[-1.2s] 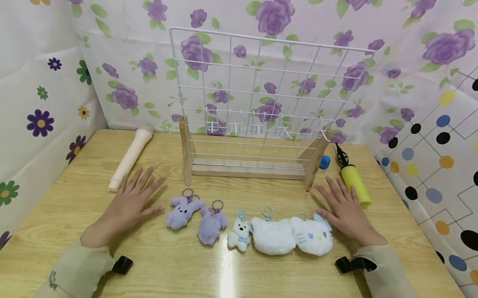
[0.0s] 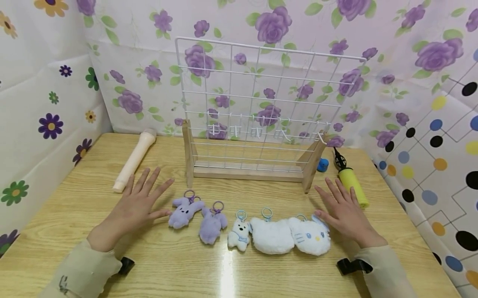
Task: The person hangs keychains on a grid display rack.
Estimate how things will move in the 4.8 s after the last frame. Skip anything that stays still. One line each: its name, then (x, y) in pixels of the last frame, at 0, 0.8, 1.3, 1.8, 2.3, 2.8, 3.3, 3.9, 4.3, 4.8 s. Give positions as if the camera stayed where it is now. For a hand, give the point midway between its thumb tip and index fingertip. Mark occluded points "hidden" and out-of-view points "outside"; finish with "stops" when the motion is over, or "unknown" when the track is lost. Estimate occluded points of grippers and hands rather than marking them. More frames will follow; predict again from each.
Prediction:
left hand: (172, 193) (177, 191) (177, 178) (178, 165) (184, 161) (187, 168) stops
right hand: (311, 197) (311, 198) (314, 194) (313, 194) (307, 194) (303, 198) (302, 207) (298, 215) stops

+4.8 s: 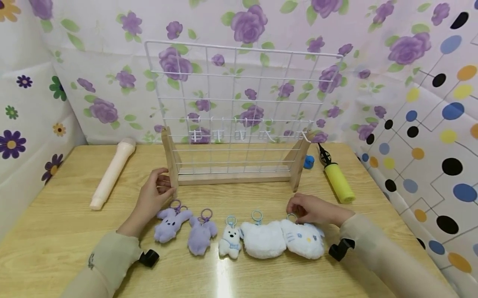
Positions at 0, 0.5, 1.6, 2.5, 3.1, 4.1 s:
white cat-head plush keychain with blue bow: (304, 239) (304, 239) (306, 241) (310, 245) (317, 220) (308, 190)
right hand: (287, 216) (288, 216) (290, 217) (315, 209) (324, 198) (317, 164)

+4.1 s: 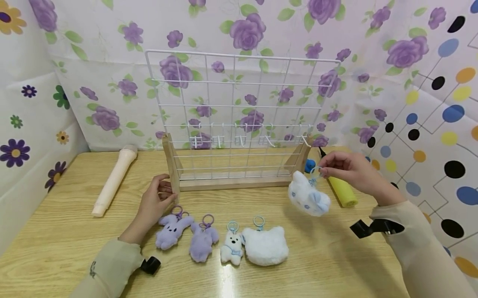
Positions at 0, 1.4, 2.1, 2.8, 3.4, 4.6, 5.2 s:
white cat-head plush keychain with blue bow: (308, 195) (296, 170) stops
right hand: (317, 168) (307, 145) (305, 146) (315, 148) (307, 167) (268, 205) (257, 214)

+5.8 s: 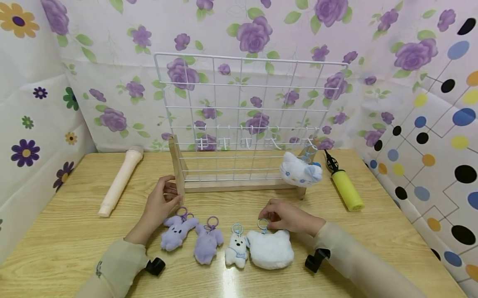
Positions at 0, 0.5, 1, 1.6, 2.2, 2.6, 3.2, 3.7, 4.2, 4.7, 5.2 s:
plain white cat-head plush keychain: (270, 249) (270, 249) (270, 250) (271, 249) (274, 251) (278, 233) (279, 213) (277, 196) (273, 180) (272, 176) (269, 176)
right hand: (259, 220) (261, 221) (262, 222) (269, 219) (277, 215) (281, 206) (284, 186) (284, 167) (282, 151) (279, 150) (277, 149)

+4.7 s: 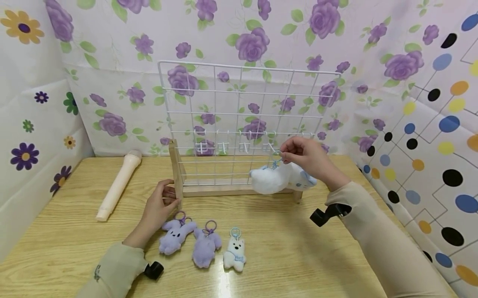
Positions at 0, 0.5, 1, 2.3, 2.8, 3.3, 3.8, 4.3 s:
right hand: (277, 153) (274, 153) (273, 152) (279, 153) (277, 166) (266, 185) (253, 204) (244, 216)

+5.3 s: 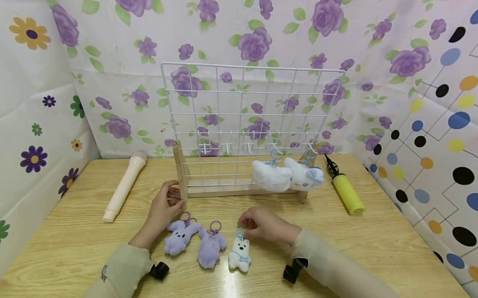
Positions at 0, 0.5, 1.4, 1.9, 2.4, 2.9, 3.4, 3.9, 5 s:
small white dog plush keychain: (240, 253) (240, 254) (240, 255) (239, 255) (245, 249) (251, 229) (251, 204) (250, 183) (247, 175)
right hand: (239, 228) (238, 230) (241, 233) (244, 227) (249, 222) (254, 201) (256, 177) (254, 158) (249, 153)

